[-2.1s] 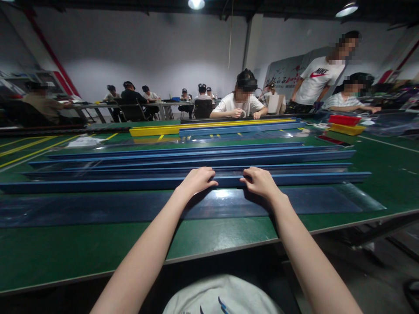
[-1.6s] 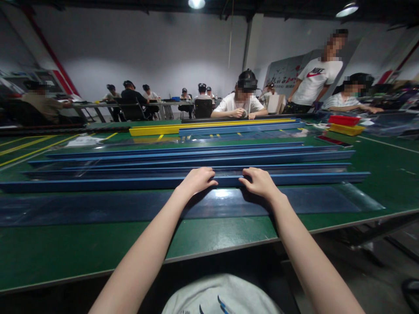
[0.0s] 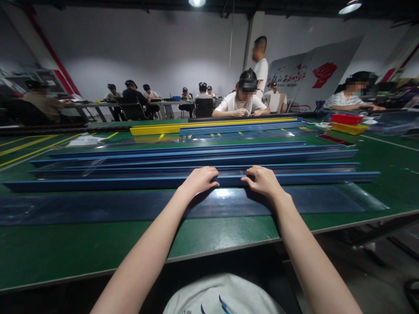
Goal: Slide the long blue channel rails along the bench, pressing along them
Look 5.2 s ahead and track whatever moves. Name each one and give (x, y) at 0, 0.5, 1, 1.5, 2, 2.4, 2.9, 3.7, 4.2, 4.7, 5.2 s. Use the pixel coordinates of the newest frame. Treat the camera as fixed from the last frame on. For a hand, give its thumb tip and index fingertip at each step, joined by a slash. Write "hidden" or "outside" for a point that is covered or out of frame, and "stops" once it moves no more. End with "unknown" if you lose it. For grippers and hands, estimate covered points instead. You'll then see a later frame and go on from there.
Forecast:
right hand: (242, 178)/(248, 181) (241, 179)/(243, 178) (238, 180)/(239, 177) (238, 180)/(238, 177) (238, 179)/(238, 177) (237, 179)/(238, 177) (238, 179)/(238, 176) (237, 179)/(236, 174) (238, 179)/(236, 175) (238, 179)/(240, 179) (238, 179)/(240, 179)

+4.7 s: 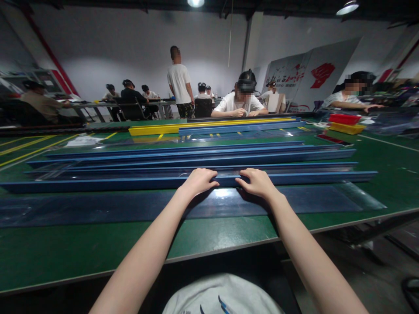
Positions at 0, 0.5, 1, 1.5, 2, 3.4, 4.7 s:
long blue channel rail: (187, 181) (187, 180) (187, 181) (187, 181) (187, 181) (198, 180) (210, 180)
right hand: (237, 179)/(239, 179) (237, 179)/(239, 179) (237, 179)/(239, 179) (236, 179)/(239, 179) (229, 177)/(232, 178) (239, 178)/(241, 178) (242, 178)/(245, 180)

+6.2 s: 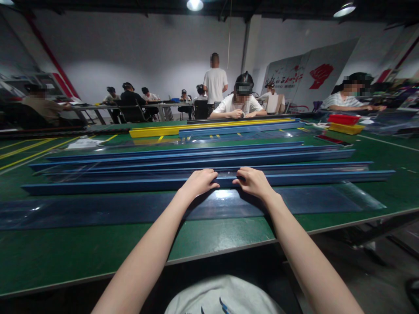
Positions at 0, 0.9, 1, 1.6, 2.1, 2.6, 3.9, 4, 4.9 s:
long blue channel rail: (209, 181) (217, 181) stops

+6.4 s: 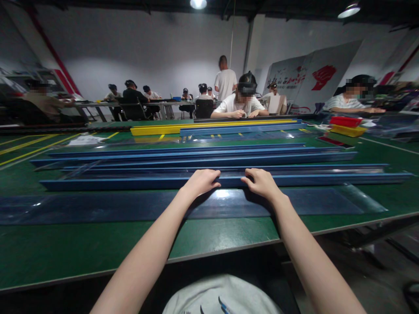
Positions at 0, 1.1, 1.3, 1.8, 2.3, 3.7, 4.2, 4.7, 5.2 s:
long blue channel rail: (228, 180) (227, 180) (230, 180) (238, 180) (237, 178) (247, 179) stops
right hand: (242, 178)/(246, 180) (234, 180)/(240, 181) (237, 180)/(242, 181) (241, 180)/(244, 180) (231, 181)/(239, 181) (241, 179)/(247, 181) stops

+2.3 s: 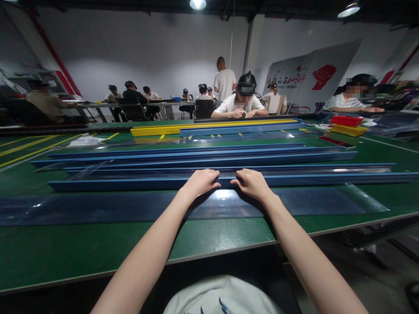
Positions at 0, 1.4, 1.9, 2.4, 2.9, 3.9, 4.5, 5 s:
long blue channel rail: (237, 179) (247, 179) stops
right hand: (231, 181)/(239, 182) (241, 179)/(247, 181) stops

